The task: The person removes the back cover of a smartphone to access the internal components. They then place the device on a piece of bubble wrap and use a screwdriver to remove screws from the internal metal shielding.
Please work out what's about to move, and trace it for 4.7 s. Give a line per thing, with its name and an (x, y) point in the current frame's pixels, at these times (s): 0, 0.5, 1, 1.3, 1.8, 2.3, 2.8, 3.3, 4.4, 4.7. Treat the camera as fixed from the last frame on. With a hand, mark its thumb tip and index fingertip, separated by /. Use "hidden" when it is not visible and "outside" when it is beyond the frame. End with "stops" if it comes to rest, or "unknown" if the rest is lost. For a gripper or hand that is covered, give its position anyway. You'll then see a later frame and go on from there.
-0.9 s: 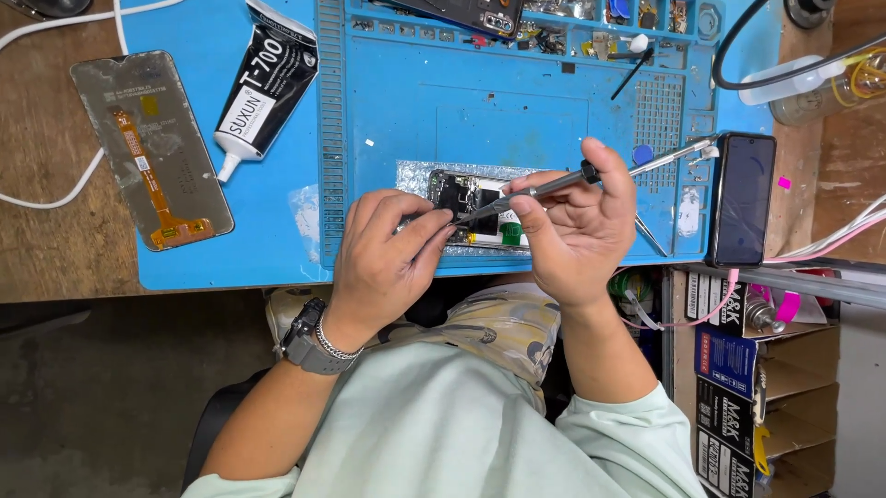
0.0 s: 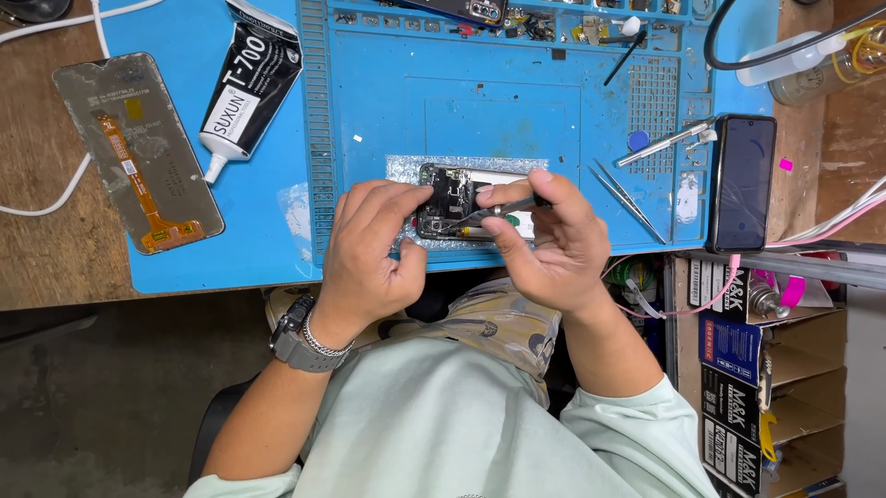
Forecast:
dark precision screwdriver: (501, 209) (468, 232) (464, 237) (450, 235) (449, 236) (456, 234) (453, 232) (468, 222) (500, 189) (499, 197)
left hand: (404, 233)/(431, 192) (394, 234)/(430, 192) (394, 234)/(430, 192) (397, 234)/(433, 194) (396, 237)/(432, 195) (396, 235)/(432, 194) (395, 235)/(431, 194) (390, 234)/(424, 189) (431, 216)/(421, 196) (428, 214)/(425, 211)
right hand: (489, 223)/(538, 168) (463, 243)/(455, 237) (462, 245)/(453, 240) (458, 243)/(445, 239) (455, 242)/(450, 225) (451, 244)/(448, 237) (449, 246)/(446, 233) (464, 236)/(473, 195) (507, 201)/(573, 148) (498, 212)/(554, 164)

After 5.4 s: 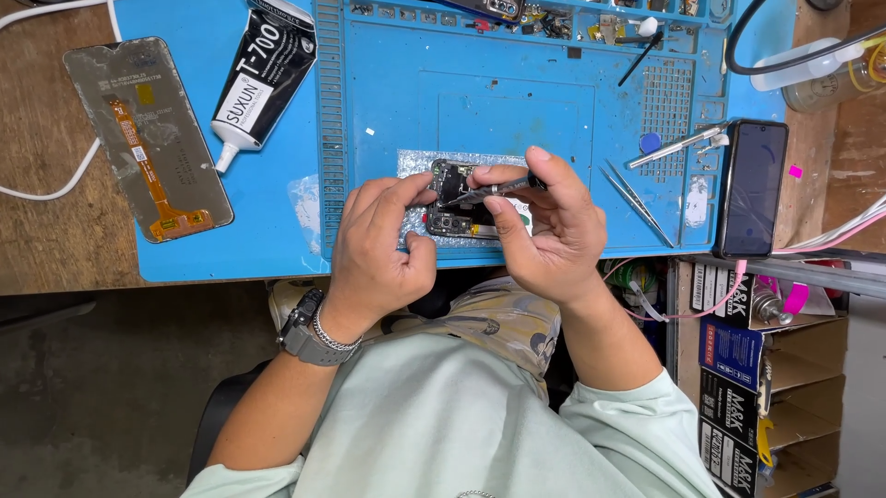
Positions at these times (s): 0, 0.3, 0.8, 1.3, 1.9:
dark precision screwdriver: (496, 190) (475, 199) (458, 200) (459, 209) (488, 197)
right hand: (493, 202)/(534, 148) (469, 206)/(483, 167) (464, 202)/(460, 183) (456, 215)/(459, 197) (477, 204)/(497, 178)

